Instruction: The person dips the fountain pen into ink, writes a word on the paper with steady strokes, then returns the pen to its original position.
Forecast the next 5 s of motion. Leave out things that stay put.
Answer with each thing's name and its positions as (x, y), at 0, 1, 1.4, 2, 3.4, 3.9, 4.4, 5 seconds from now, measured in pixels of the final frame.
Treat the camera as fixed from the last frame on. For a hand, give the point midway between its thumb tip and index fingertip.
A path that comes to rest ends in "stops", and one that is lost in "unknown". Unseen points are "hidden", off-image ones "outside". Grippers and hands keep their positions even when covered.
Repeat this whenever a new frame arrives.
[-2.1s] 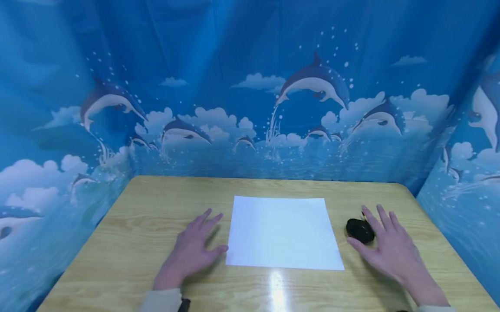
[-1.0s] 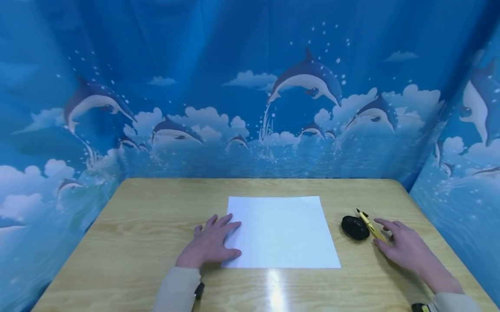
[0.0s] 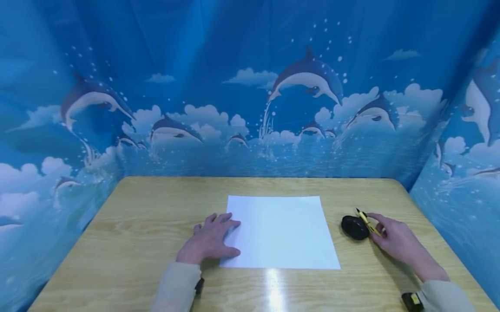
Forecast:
yellow fountain pen: (371, 226) (372, 224) (371, 233) (373, 233) stops
right hand: (369, 226) (367, 224) (367, 232) (367, 232) stops

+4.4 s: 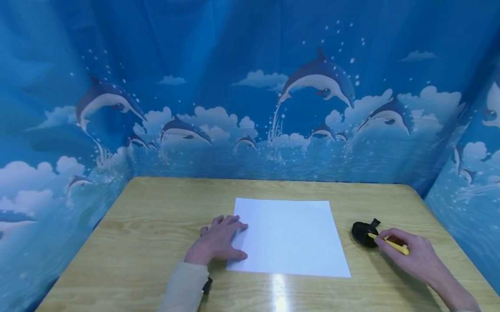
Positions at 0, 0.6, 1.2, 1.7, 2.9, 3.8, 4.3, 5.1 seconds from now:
yellow fountain pen: (388, 243) (389, 242) (388, 239) (388, 240) (389, 239) (389, 237) (384, 232) (350, 229)
right hand: (376, 241) (375, 240) (374, 237) (372, 238) (372, 237) (372, 236) (364, 223) (329, 222)

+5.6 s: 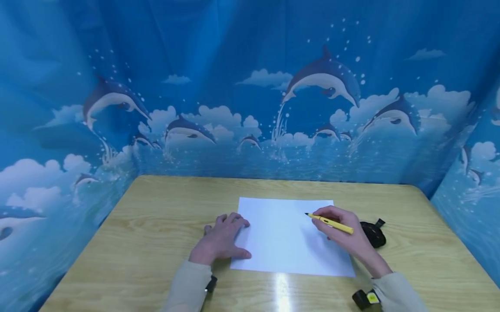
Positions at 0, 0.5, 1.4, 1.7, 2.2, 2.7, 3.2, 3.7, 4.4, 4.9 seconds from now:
yellow fountain pen: (330, 223) (317, 220) (285, 215) (279, 214) (270, 214) (266, 214) (265, 215) (265, 214) (266, 215) (269, 216)
right hand: (312, 218) (300, 217) (271, 215) (265, 215) (256, 217) (253, 218) (252, 218) (253, 219) (254, 219) (257, 220)

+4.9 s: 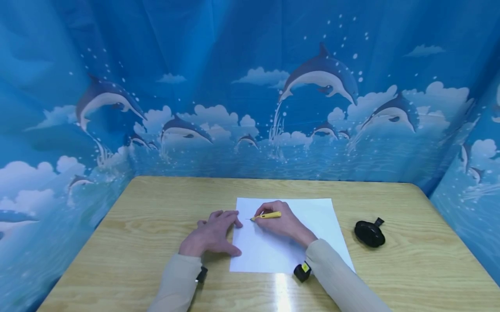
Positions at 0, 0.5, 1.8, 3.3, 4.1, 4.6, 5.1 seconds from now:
yellow fountain pen: (267, 216) (269, 216) (280, 216) (292, 218) (295, 218) (298, 218) (306, 219)
right hand: (255, 220) (257, 220) (267, 220) (280, 221) (283, 222) (286, 221) (293, 223)

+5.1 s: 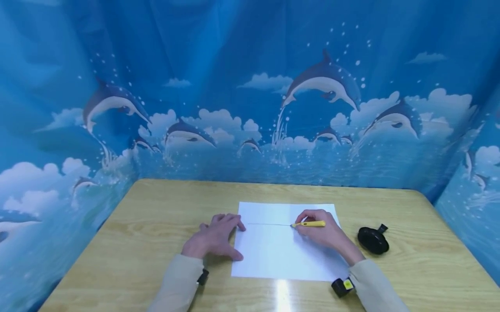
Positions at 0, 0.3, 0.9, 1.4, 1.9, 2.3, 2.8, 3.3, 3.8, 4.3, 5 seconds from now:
yellow fountain pen: (309, 224) (312, 225) (319, 226) (324, 227) (330, 227) (334, 227) (339, 227) (344, 228) (347, 228) (332, 218) (306, 209)
right hand: (296, 227) (298, 228) (305, 228) (311, 229) (316, 229) (321, 230) (326, 229) (330, 230) (334, 230) (315, 216) (293, 210)

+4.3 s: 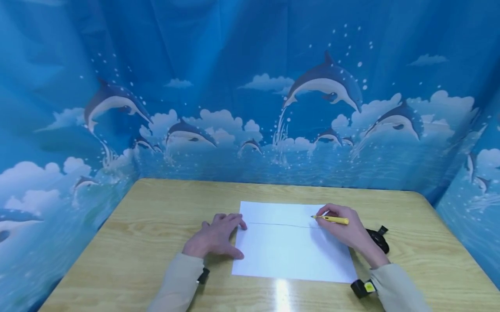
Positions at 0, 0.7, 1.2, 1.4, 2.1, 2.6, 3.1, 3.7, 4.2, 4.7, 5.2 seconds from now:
yellow fountain pen: (332, 219) (306, 210) (306, 208) (306, 208) (307, 209) (307, 209) (308, 211) (308, 214) (309, 216) stops
right hand: (316, 217) (293, 211) (293, 209) (293, 209) (293, 210) (294, 211) (294, 214) (294, 217) (294, 219) (294, 222) (294, 224)

